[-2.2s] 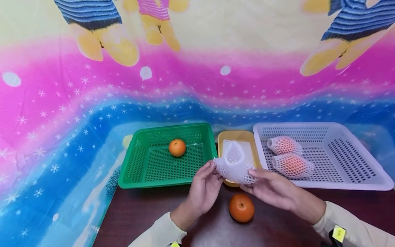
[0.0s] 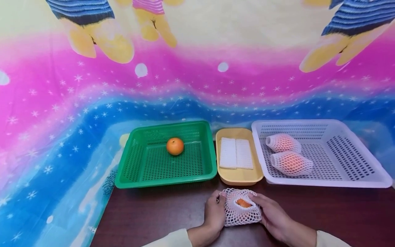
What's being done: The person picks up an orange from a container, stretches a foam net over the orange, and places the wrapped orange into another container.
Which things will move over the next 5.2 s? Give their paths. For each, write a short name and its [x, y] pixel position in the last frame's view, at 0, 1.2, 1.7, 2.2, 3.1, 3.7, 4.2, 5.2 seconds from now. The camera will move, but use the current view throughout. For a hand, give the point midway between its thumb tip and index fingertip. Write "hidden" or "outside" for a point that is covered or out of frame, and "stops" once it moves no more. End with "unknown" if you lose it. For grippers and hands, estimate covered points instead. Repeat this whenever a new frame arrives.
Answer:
orange: [241, 206] [237, 200] [239, 197] [239, 194] [236, 186] [236, 186] [241, 189] [312, 135]
white foam net: [241, 208] [236, 200] [238, 196] [239, 194] [235, 190] [234, 191] [238, 194] [308, 135]
left hand: [229, 196] [225, 190] [227, 185] [236, 189] [234, 182] [234, 182] [238, 184] [285, 189]
right hand: [251, 195] [250, 190] [253, 189] [251, 186] [252, 192] [245, 183] [246, 189] [314, 136]

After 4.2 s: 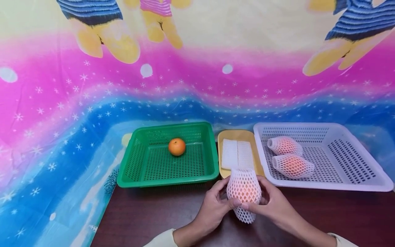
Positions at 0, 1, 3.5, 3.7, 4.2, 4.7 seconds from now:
orange: [244, 190] [314, 137] [321, 148] stops
white foam net: [244, 193] [311, 137] [318, 148] [322, 148] stops
left hand: [240, 185] [287, 190] [270, 185] [235, 184] [156, 177] [142, 182]
right hand: [248, 190] [316, 139] [314, 143] [287, 135] [205, 139] unknown

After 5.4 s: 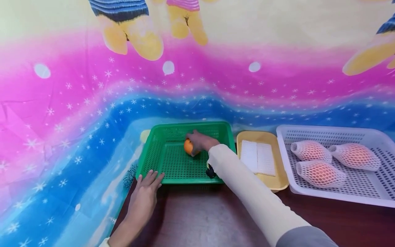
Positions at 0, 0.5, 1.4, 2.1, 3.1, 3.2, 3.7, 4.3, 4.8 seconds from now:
orange: [191, 146] [190, 141] [227, 143] [257, 171] [268, 211] [268, 214] [265, 219] stops
left hand: [161, 181] [161, 180] [188, 171] [252, 169] [269, 211] [269, 214] [266, 219] [264, 218] [265, 214]
right hand: [190, 148] [190, 142] [226, 142] [255, 172] [272, 213] [272, 216] [269, 220] [268, 222] [268, 217]

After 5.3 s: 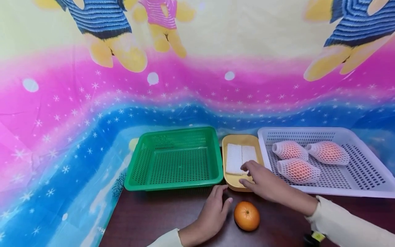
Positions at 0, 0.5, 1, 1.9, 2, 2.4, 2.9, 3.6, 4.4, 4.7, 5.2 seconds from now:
white foam net: [234, 158] [234, 158] [232, 158] [238, 153] [240, 154] [245, 163] [248, 170] [244, 179] [238, 194] [239, 193] [242, 194]
left hand: [234, 193] [239, 196] [249, 215] [249, 215] [249, 215] [249, 214] [241, 187] [234, 178] [238, 177] [242, 175] [242, 179]
right hand: [242, 176] [239, 156] [238, 157] [244, 151] [246, 151] [248, 160] [251, 169] [248, 182] [241, 178] [244, 183] [243, 185]

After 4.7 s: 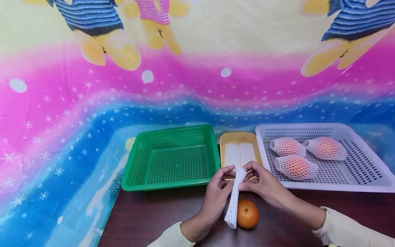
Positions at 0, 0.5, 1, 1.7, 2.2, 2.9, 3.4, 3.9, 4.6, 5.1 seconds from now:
orange: [246, 214] [246, 214] [246, 214] [246, 214] [246, 214] [246, 214] [247, 213] [246, 211] [248, 205] [245, 197]
white foam net: [235, 197] [237, 198] [244, 182] [241, 168] [244, 180] [247, 212] [247, 212] [246, 210] [248, 207] [246, 199]
left hand: [239, 174] [240, 178] [245, 183] [225, 164] [227, 170] [234, 203] [234, 204] [234, 203] [230, 192] [246, 195]
right hand: [242, 181] [241, 183] [245, 175] [258, 158] [264, 168] [259, 196] [257, 201] [256, 198] [255, 192] [251, 189]

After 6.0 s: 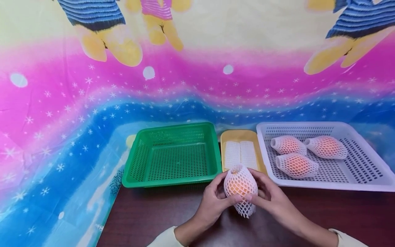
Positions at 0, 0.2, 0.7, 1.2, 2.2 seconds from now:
orange: [241, 186] [241, 186] [246, 189] [278, 169] [338, 165]
white foam net: [241, 189] [241, 189] [246, 191] [278, 169] [336, 165]
left hand: [239, 182] [239, 182] [246, 184] [265, 184] [286, 182]
right hand: [249, 181] [247, 184] [250, 187] [280, 170] [340, 167]

